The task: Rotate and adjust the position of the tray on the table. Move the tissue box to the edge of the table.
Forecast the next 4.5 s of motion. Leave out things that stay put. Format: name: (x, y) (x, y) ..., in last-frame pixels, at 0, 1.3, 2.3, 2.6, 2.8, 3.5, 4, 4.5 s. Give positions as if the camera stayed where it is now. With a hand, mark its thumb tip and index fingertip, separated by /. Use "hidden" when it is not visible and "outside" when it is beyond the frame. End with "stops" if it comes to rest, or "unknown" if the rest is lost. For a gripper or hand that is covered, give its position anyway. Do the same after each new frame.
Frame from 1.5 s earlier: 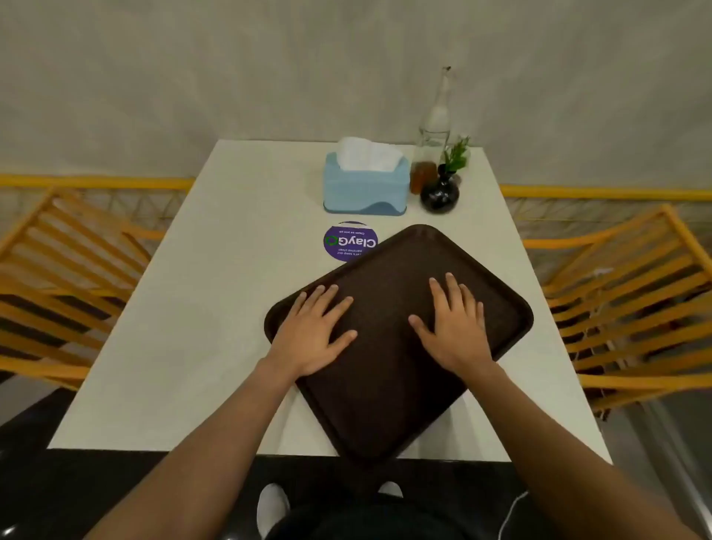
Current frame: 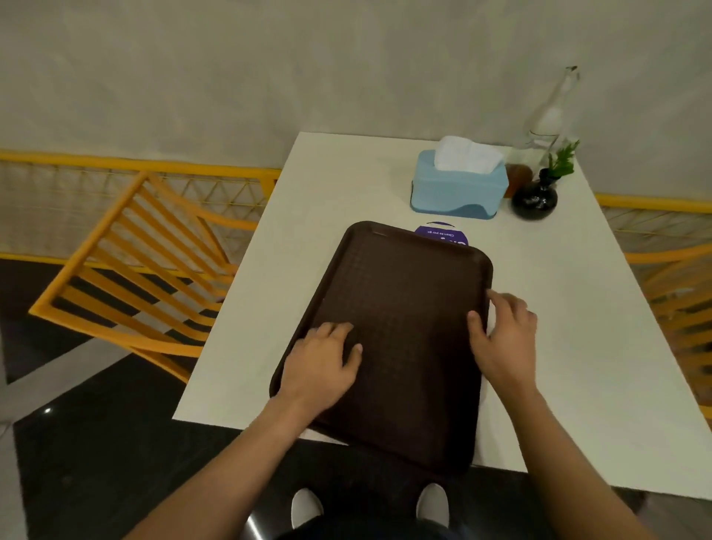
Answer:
dark brown tray: (398, 332) (323, 290) (328, 292) (325, 296) (325, 295) (322, 283) stops
left hand: (359, 344)/(348, 321) (239, 296)/(237, 273) (244, 296)/(244, 272) (242, 299)/(241, 276) (242, 298)/(242, 275) (284, 274)/(284, 248) (407, 204)/(395, 181) (447, 194)/(425, 170)
right hand: (473, 313)/(490, 294) (380, 288)/(400, 267) (378, 311)/(407, 288) (376, 315)/(405, 291) (377, 313)/(405, 288) (397, 282)/(420, 269) (475, 205)/(497, 186) (472, 202)/(499, 178)

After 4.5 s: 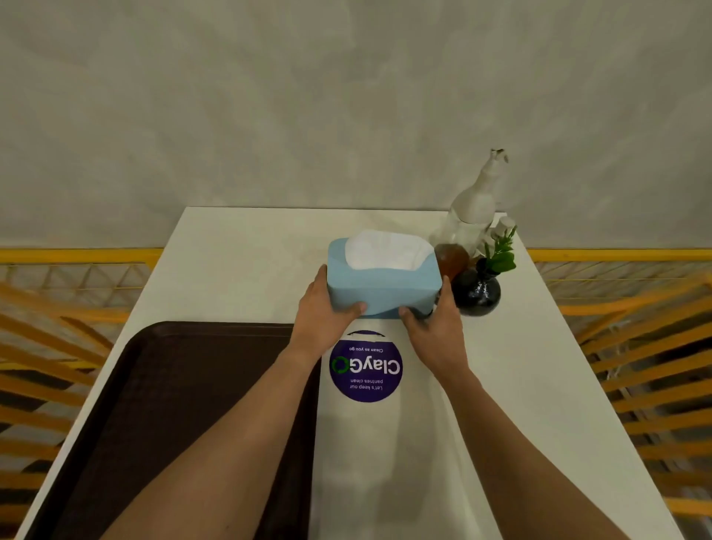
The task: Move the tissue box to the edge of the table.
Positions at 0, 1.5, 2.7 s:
light blue tissue box: (383, 277) (205, 231) (222, 207)
left hand: (367, 304)/(338, 268) (171, 249)/(155, 217) (188, 234)/(175, 219)
right hand: (401, 308)/(430, 274) (223, 255)/(245, 227) (241, 232)/(262, 216)

